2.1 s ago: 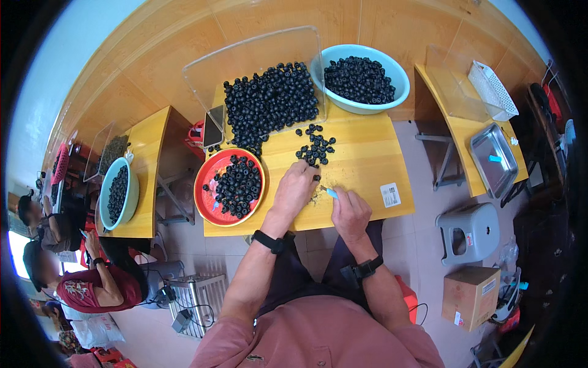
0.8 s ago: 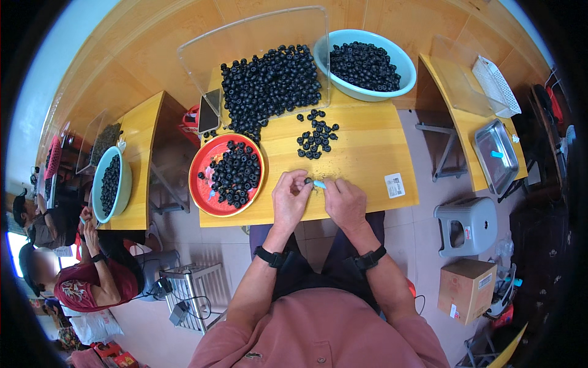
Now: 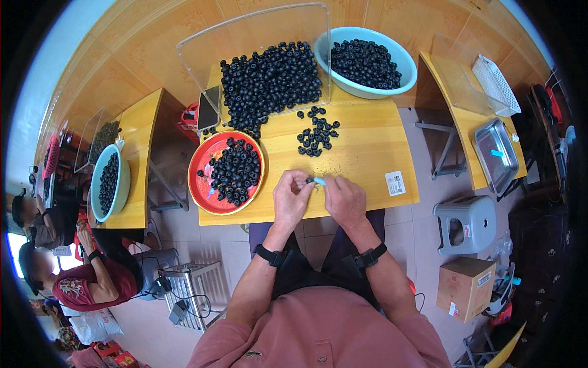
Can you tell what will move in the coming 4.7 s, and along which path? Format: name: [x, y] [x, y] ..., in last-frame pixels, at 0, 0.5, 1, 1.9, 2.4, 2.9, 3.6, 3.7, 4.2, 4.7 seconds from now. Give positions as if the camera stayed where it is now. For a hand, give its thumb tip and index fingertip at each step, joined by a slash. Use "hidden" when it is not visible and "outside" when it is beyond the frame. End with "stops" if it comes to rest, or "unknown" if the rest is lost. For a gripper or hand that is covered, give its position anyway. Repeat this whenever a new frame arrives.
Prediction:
small black round fruit: [309, 180] [293, 179] hidden hidden hidden hidden hidden hidden hidden hidden
small black round fruit: [301, 150] [301, 150] [302, 159] [302, 176] [308, 178] [309, 178] [304, 176] [296, 178] hidden hidden
left hand: [311, 185]/[304, 175] [294, 180]/[292, 174] [291, 160]/[297, 146] [305, 177]/[303, 170] [311, 183]/[309, 169] [312, 183]/[305, 170] [307, 178]/[305, 173] [299, 178]/[297, 172] [289, 159]/[291, 149] [306, 162]/[302, 151]

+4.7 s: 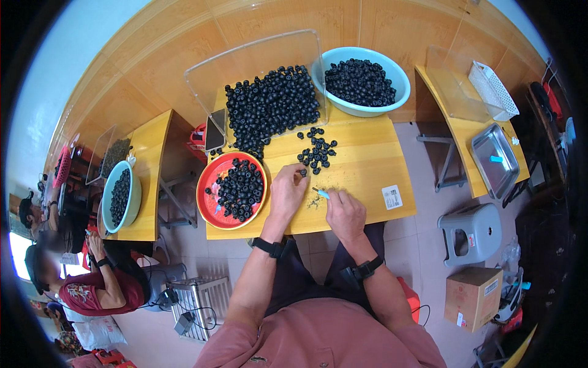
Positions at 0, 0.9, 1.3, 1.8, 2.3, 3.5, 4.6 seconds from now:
small black round fruit: [303, 172] [306, 192] [309, 194] [309, 194] [300, 194] hidden hidden
small black round fruit: [300, 157] [300, 157] [300, 157] [300, 157] [300, 157] [294, 164] [311, 195]
left hand: [307, 180]/[303, 169] [309, 195]/[304, 190] [311, 198]/[305, 188] [312, 199]/[305, 188] [302, 198]/[300, 191] [297, 168]/[294, 160] [312, 200]/[310, 187]

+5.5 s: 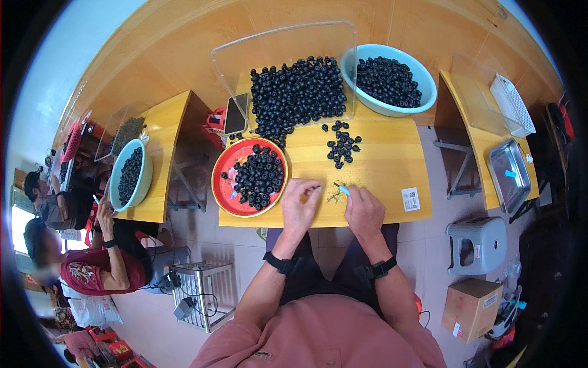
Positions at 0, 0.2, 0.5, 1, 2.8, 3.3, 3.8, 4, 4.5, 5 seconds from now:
small black round fruit: [339, 165] [339, 165] [339, 165] [329, 170] [297, 187] hidden hidden hidden hidden hidden
small black round fruit: [331, 155] [331, 155] [331, 155] [331, 155] [331, 155] [331, 155] [325, 157] [322, 168] [327, 182] [334, 185]
left hand: [318, 189]/[316, 183] [274, 176]/[273, 166] [332, 171]/[326, 165] [330, 175]/[326, 169] [300, 189]/[298, 182] [306, 167]/[304, 157] [324, 161]/[319, 154] [320, 173]/[319, 165] [329, 186]/[327, 175] [333, 191]/[332, 177]

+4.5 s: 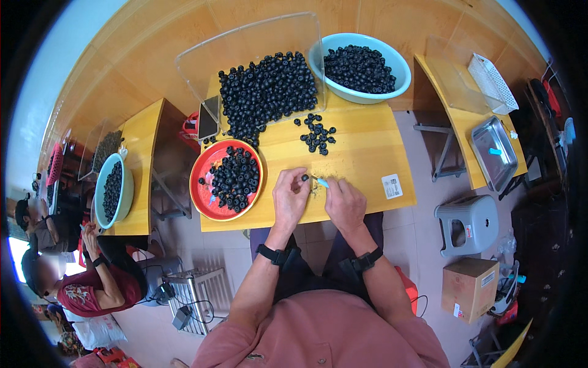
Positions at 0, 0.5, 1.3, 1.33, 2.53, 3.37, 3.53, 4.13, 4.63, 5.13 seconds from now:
small black round fruit: [303, 137] [303, 137] [303, 137] [303, 137] [303, 137] [295, 144] [294, 159] [304, 178] [309, 182] [309, 181]
left hand: [308, 181]/[305, 171] [313, 185]/[310, 172] [311, 186]/[303, 173] [309, 186]/[301, 173] [296, 141]/[298, 128] [297, 150]/[296, 143] [295, 163]/[296, 153] [307, 181]/[305, 172] [312, 186]/[309, 172] [312, 187]/[307, 173]

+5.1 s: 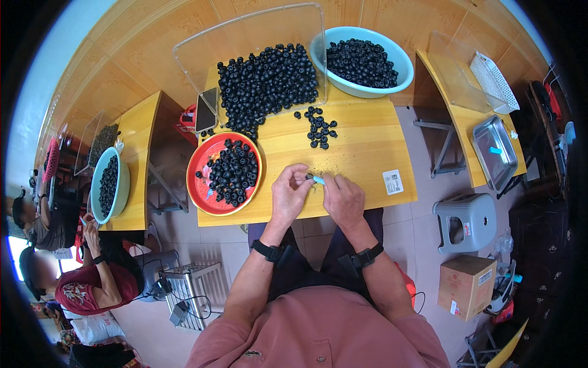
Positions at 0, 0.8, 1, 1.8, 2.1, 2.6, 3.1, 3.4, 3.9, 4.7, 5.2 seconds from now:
small black round fruit: [309, 176] [303, 175] [276, 177] hidden hidden hidden hidden hidden hidden hidden hidden
small black round fruit: [298, 115] [298, 115] [298, 115] [296, 117] [295, 132] [292, 163] [303, 173] [304, 175] [308, 178] [304, 176] [302, 178]
left hand: [311, 181]/[306, 167] [306, 179]/[304, 172] [280, 177]/[278, 172] [295, 122]/[295, 115] [297, 127]/[294, 121] [297, 167]/[292, 162] [307, 178]/[304, 173] [308, 179]/[304, 171] [310, 182]/[305, 172] [307, 179]/[304, 173] [305, 182]/[301, 176]

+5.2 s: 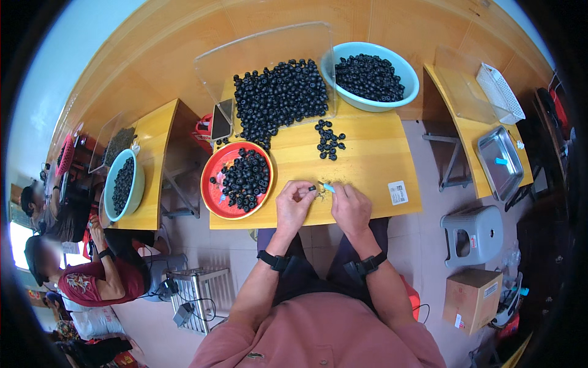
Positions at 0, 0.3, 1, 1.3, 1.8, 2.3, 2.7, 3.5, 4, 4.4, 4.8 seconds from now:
small black round fruit: [311, 188] [314, 189] [313, 189] [314, 190] [313, 189] [311, 189] [307, 187] [315, 189] [287, 185] hidden hidden
left hand: [314, 192]/[310, 186] [316, 193]/[311, 184] [315, 192]/[308, 181] [316, 194]/[309, 182] [316, 193]/[309, 184] [316, 192]/[310, 186] [311, 190]/[308, 183] [316, 194]/[312, 184] [289, 188]/[287, 181] [306, 166]/[305, 159] [324, 160]/[315, 152]

